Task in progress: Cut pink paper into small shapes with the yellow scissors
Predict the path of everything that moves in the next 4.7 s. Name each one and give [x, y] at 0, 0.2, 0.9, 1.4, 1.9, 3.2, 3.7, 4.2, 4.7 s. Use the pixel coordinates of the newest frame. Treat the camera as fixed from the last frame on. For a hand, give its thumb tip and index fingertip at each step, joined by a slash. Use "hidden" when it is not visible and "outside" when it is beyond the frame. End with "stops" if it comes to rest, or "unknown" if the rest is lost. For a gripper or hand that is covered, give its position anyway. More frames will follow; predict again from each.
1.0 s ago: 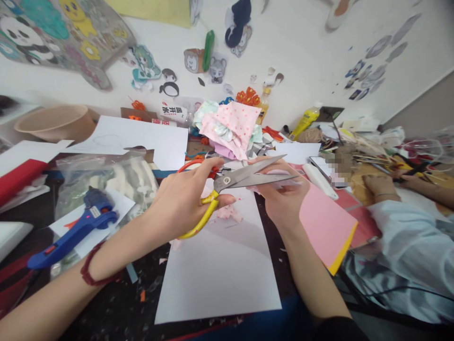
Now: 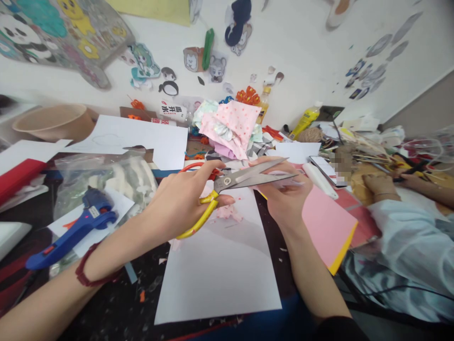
yellow and red handled scissors: [226, 182] [226, 182] [226, 181] [220, 173] [181, 153] [170, 150] [157, 177] [118, 47] [145, 30]
small pale pink patterned paper piece: [285, 178] [286, 178] [286, 177] [275, 168] [241, 163] [334, 30] [263, 128] [221, 94] [210, 69]
left hand: [236, 193]/[220, 168] [235, 194]/[220, 168] [231, 192]/[218, 175] [222, 190]/[218, 164] [198, 146]/[201, 159] [161, 150]/[167, 129] [157, 184]/[151, 167] [186, 68]/[157, 51] [194, 59]/outside
right hand: [253, 179]/[260, 176] [253, 180]/[259, 177] [254, 179]/[256, 174] [251, 170]/[251, 166] [242, 151]/[239, 160] outside/[327, 20] [271, 111]/[260, 119] [219, 91]/[216, 98] [199, 71]/[203, 77]

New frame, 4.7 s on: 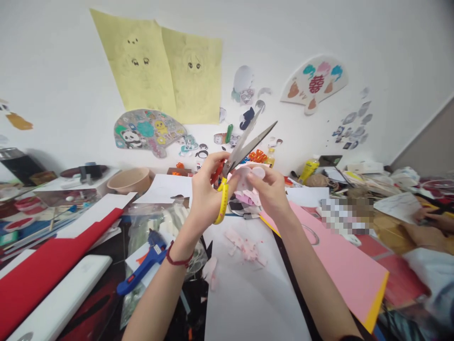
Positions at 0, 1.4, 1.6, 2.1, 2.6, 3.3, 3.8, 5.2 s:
left hand: [245, 176]/[233, 160] [246, 175]/[235, 159] [246, 175]/[236, 161] [251, 181]/[242, 165] [248, 179]/[239, 164] [242, 175]/[233, 162] stops
right hand: [243, 175]/[242, 172] [245, 176]/[245, 177] [244, 178]/[244, 177] [249, 175]/[249, 175] [269, 158]/[266, 172] [246, 191]/[254, 197] [244, 187]/[249, 193] [248, 190]/[257, 197]

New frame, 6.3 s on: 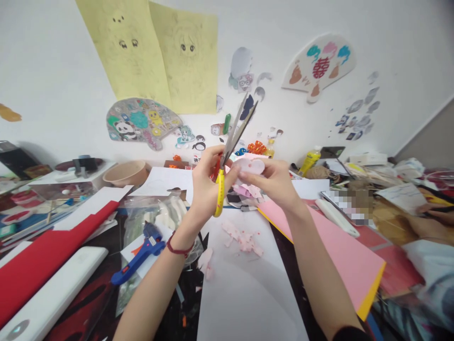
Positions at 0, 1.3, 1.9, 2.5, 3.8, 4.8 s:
yellow and red handled scissors: [224, 160] [205, 155] [212, 168] [205, 167] [202, 165] [212, 167]
small pale pink patterned paper piece: [250, 167] [261, 159] [245, 165] [243, 166] [239, 170] [244, 172]
left hand: [246, 168]/[233, 153] [239, 164]/[225, 144] [237, 178]/[223, 159] [232, 175]/[216, 156] [225, 173]/[214, 155] [225, 177]/[217, 155]
right hand: [239, 174]/[243, 176] [247, 163]/[257, 175] [231, 170]/[239, 178] [229, 173]/[235, 179] [226, 177]/[234, 182] [227, 175]/[235, 188]

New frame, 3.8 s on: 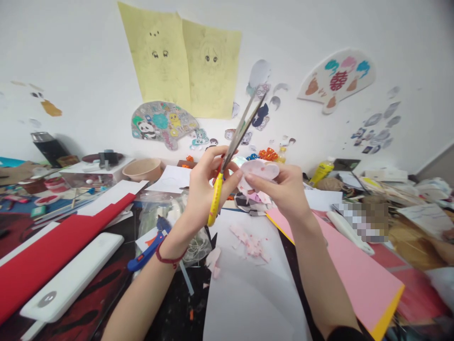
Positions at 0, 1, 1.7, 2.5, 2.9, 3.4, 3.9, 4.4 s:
yellow and red handled scissors: [225, 165] [234, 167] [226, 163] [233, 168] [230, 167] [220, 161] [226, 165] [235, 167]
small pale pink patterned paper piece: [259, 171] [263, 174] [264, 170] [264, 172] [265, 171] [264, 171] [256, 174] [298, 154]
left hand: [245, 173]/[237, 156] [244, 177]/[241, 156] [236, 170]/[232, 155] [252, 177]/[240, 156] [248, 173]/[240, 157] [240, 166]/[234, 153] [251, 175]/[236, 157] [252, 180]/[242, 158]
right hand: [246, 177]/[251, 183] [247, 175]/[253, 188] [251, 174]/[258, 184] [249, 176]/[255, 188] [252, 175]/[260, 188] [251, 176]/[259, 186] [241, 185]/[250, 193] [278, 155]/[278, 153]

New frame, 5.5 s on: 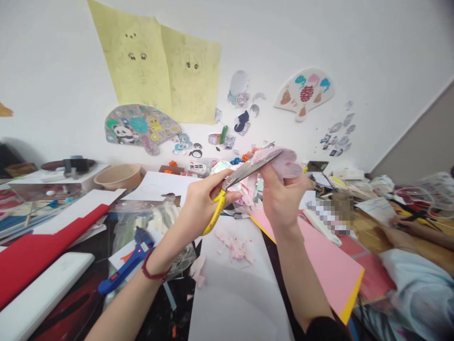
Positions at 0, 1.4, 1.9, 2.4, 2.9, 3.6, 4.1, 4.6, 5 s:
yellow and red handled scissors: [228, 182] [206, 171] [216, 172] [226, 180] [229, 181] stops
small pale pink patterned paper piece: [278, 163] [239, 175] [268, 165] [278, 164] [281, 165] [288, 164] [292, 164] stops
left hand: [247, 194]/[236, 175] [226, 179]/[218, 162] [231, 181]/[223, 164] [236, 185]/[230, 172] [244, 189]/[232, 176] [245, 192]/[233, 179] [246, 194]/[235, 182] [245, 195]/[236, 184] [248, 193]/[235, 176]
right hand: [259, 162]/[259, 155] [223, 184]/[226, 186] [249, 163]/[251, 168] [257, 161]/[257, 160] [259, 159]/[259, 154] [266, 159]/[264, 156] [267, 159]/[267, 156] [270, 161]/[271, 158] [266, 162]/[267, 157]

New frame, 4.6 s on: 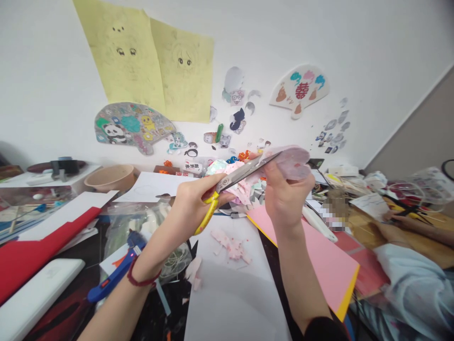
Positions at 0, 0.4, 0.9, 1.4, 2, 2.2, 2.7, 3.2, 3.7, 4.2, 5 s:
small pale pink patterned paper piece: [287, 163] [286, 164] [281, 165] [281, 166] [286, 166] [287, 166] [282, 165] [279, 168] [279, 167] [281, 167] [283, 166]
left hand: [239, 195]/[230, 184] [241, 193]/[229, 176] [242, 194]/[231, 177] [243, 194]/[232, 176] [247, 197]/[233, 182] [246, 196]/[232, 180] [238, 191]/[229, 175] [246, 196]/[232, 175] stops
right hand: [263, 160]/[265, 156] [259, 161]/[260, 156] [253, 162]/[254, 157] [255, 164]/[256, 157] [256, 164]/[259, 158] [258, 164]/[261, 159] [255, 163]/[256, 159] [249, 167]/[249, 159] [248, 168]/[249, 159] [250, 168]/[252, 162] [254, 169]/[256, 164]

